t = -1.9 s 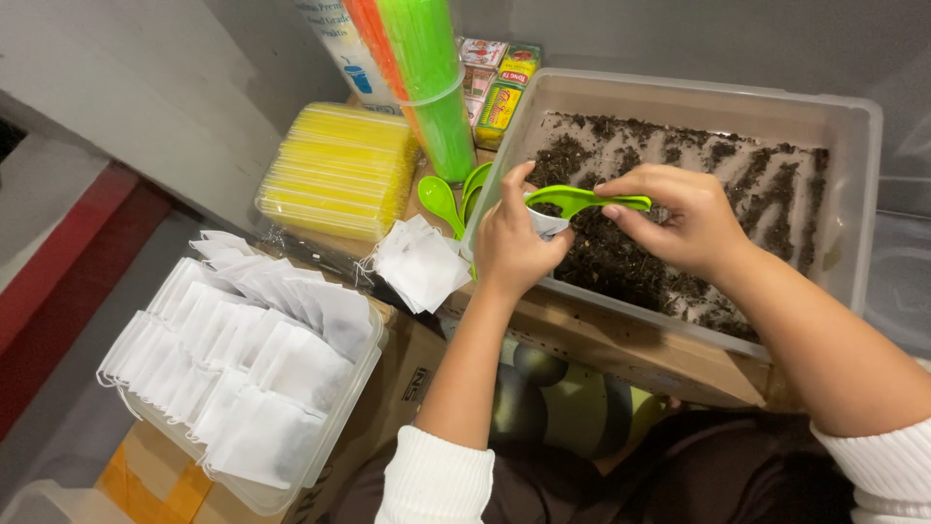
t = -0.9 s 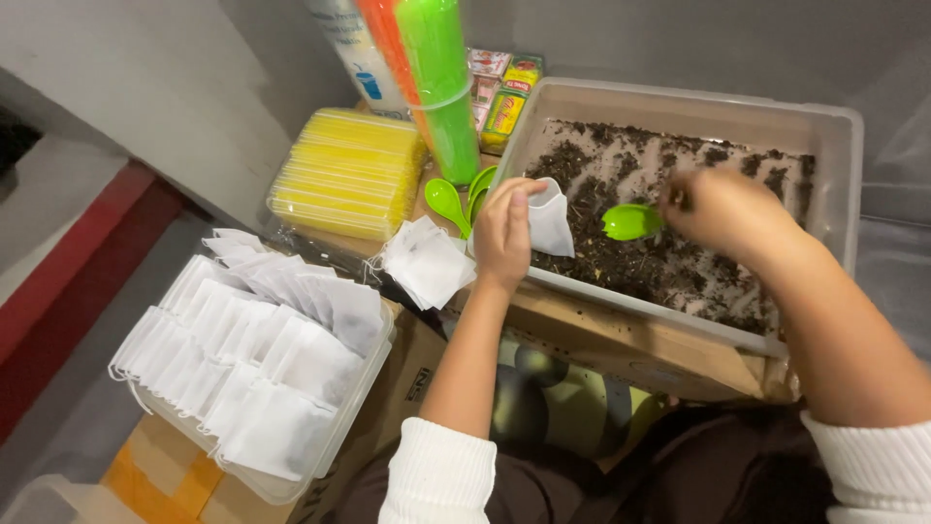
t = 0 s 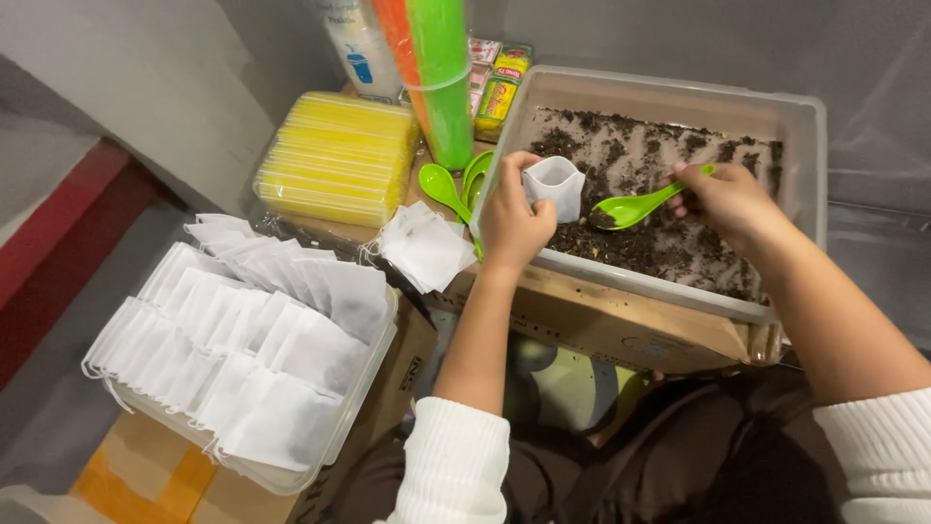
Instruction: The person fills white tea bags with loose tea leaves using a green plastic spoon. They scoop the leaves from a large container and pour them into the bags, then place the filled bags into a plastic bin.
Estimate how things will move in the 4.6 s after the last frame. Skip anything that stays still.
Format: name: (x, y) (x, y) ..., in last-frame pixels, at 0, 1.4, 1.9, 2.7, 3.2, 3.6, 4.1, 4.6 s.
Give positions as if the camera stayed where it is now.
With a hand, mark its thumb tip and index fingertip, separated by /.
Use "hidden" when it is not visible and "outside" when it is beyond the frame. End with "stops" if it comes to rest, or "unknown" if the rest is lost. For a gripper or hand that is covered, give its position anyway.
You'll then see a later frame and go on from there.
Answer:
green plastic spoon: (647, 204) (588, 157) (735, 260) (709, 286) stops
white tea bag: (556, 189) (562, 192) (565, 190) (565, 194) (562, 202) (565, 194) (574, 183) (386, 331)
left hand: (535, 206)/(534, 166) (533, 190)/(529, 167) (539, 187)/(546, 178) (546, 187)/(545, 164) (542, 185)/(531, 164) (542, 179)/(535, 158) (578, 223)/(492, 146) (401, 389)/(352, 348)
right hand: (676, 169)/(669, 187) (608, 181)/(592, 164) (758, 240)/(761, 250) (626, 215)/(636, 191) (589, 184)/(586, 178) (593, 183)/(594, 170) (595, 167)/(604, 160) (392, 368)/(387, 339)

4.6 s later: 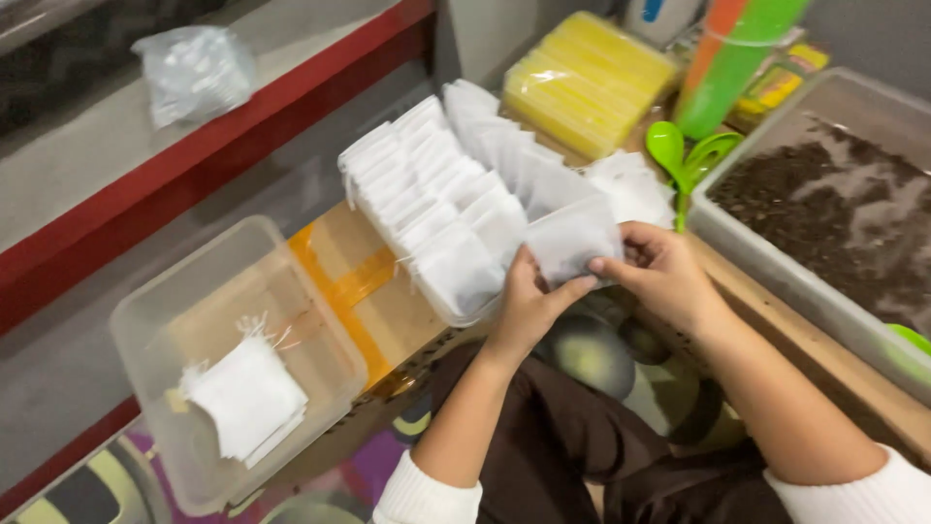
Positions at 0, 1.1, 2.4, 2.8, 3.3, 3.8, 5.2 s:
white tea bag: (573, 242) (499, 233) stops
white tea bag: hidden hidden (715, 301) (928, 218) (914, 192) (922, 206) outside
left hand: (596, 284)/(564, 233) (436, 279)/(466, 263) (712, 269)/(711, 275) outside (921, 163)/outside outside (928, 248)/outside
right hand: (589, 266)/(595, 241) (514, 269)/(505, 243) (730, 351)/(730, 331) outside outside outside (930, 225)/outside

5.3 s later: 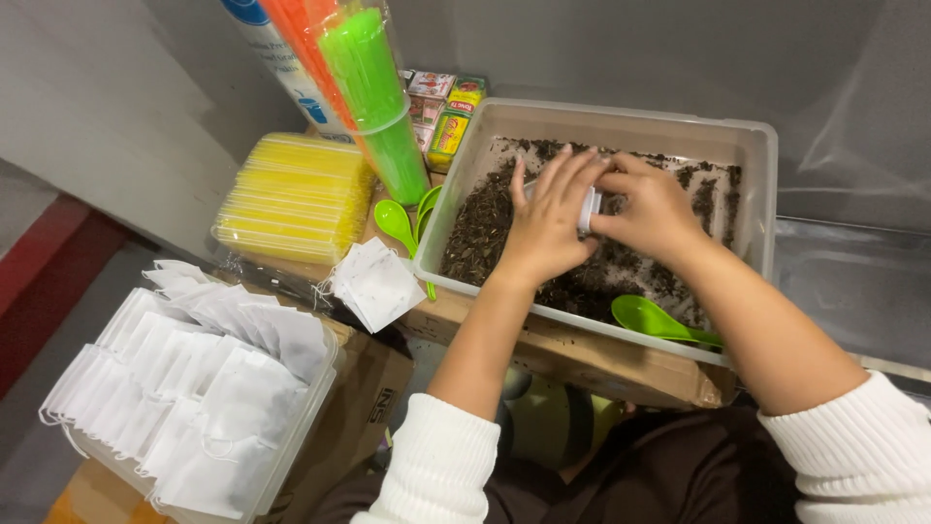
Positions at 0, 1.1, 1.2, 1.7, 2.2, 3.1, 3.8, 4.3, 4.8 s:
green plastic spoon: (660, 323) (653, 325) (649, 321) (644, 242) (591, 144) (571, 226) (601, 253) (660, 254) (646, 300)
white tea bag: (585, 208) (512, 218) stops
left hand: (591, 238)/(605, 163) (536, 227)/(501, 185) (536, 228)/(499, 186) (534, 221)/(495, 184) (529, 223)/(492, 188) (524, 222)/(490, 190) (531, 221)/(499, 191) stops
right hand: (579, 214)/(590, 193) (638, 308)/(698, 314) (677, 330)/(714, 338) (680, 230)/(665, 230) (629, 180)/(622, 151) (616, 241)/(603, 224) (691, 284)/(624, 240) (704, 281)/(687, 251) (667, 309)/(656, 289)

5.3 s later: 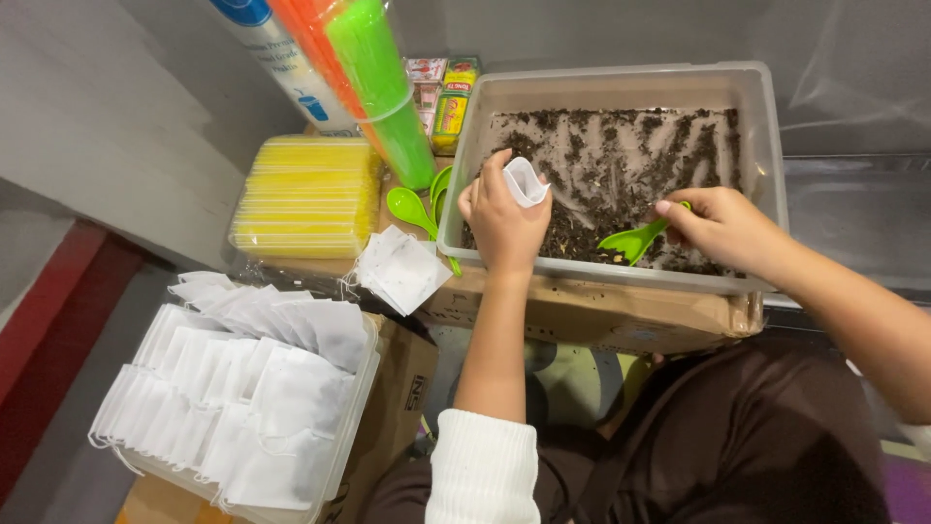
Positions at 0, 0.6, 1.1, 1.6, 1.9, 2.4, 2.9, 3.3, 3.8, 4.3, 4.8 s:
green plastic spoon: (643, 237) (645, 213) (645, 189) (640, 179) (628, 167) (610, 170) (593, 183) (593, 175) (590, 184) (590, 192) (576, 186)
white tea bag: (524, 183) (529, 186) (547, 190) (558, 195) (561, 195) (557, 196) (554, 201) (558, 191) (561, 199) (563, 196) (557, 192)
left hand: (543, 179)/(512, 156) (554, 187)/(503, 144) (566, 210)/(537, 146) (570, 220)/(552, 150) (567, 221)/(557, 148) (576, 218)/(555, 141) (579, 222)/(561, 146) (582, 212)/(552, 134) (560, 214)/(556, 150) (563, 216)/(558, 151) (562, 212)/(549, 147)
right hand: (659, 205)/(654, 234) (689, 167)/(664, 190) (691, 119)/(667, 155) (689, 111)/(661, 150) (680, 94)/(644, 134) (656, 103)/(628, 138) (625, 129)/(605, 159) (631, 131)/(606, 153) (607, 156)/(592, 170) (590, 187)/(577, 187) (590, 209)/(583, 201)

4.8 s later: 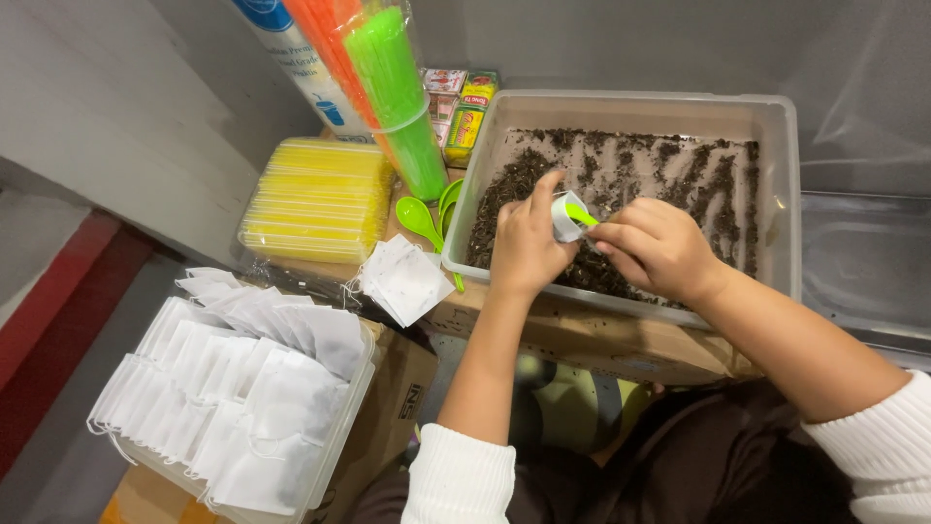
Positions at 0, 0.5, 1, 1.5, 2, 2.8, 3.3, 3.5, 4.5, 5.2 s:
green plastic spoon: (583, 217) (586, 204) (590, 201) (593, 198) (656, 214) (634, 231) (645, 193) (630, 190) (573, 164) (574, 156)
white tea bag: (566, 218) (558, 217) (557, 218) (555, 215) (554, 211) (554, 212) (566, 218) (574, 229) (544, 229) (538, 222)
left hand: (569, 238)/(560, 173) (569, 229)/(558, 196) (566, 227)/(556, 197) (564, 226)/(551, 192) (563, 227)/(548, 187) (560, 227)/(547, 188) (568, 237)/(564, 191) (577, 244)/(575, 196) (573, 230)/(571, 187) (556, 217)/(572, 189)
right hand: (596, 242)/(590, 232) (616, 230)/(604, 219) (623, 231)/(610, 218) (623, 225)/(614, 214) (671, 159)/(684, 182) (649, 175)/(644, 192) (692, 136)/(670, 158) (683, 142)/(666, 160) (590, 115)/(581, 138) (600, 140)/(597, 140)

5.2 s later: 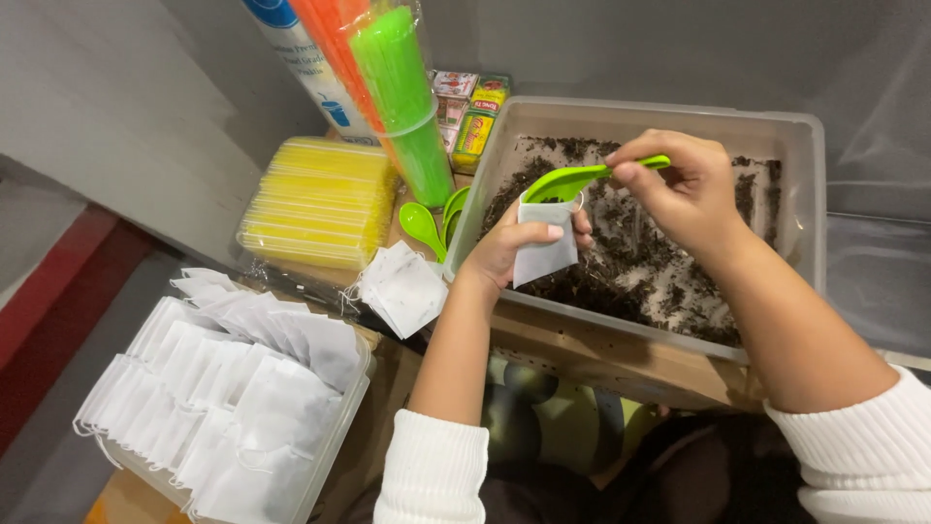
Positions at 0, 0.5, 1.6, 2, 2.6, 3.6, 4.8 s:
green plastic spoon: (585, 176) (586, 187) (608, 247) (618, 226) (620, 183) (584, 172) (665, 311)
left hand: (563, 238)/(581, 209) (564, 240)/(578, 184) (563, 245)/(543, 191) (566, 248)/(544, 194) (560, 247)/(549, 193) (557, 250)/(530, 176) (529, 209)/(535, 203)
right hand: (612, 161)/(609, 161) (605, 182)/(603, 181) (596, 190)/(600, 210) (615, 168)/(615, 190) (666, 103)/(642, 138) (633, 138)/(615, 146) (707, 319)/(715, 321)

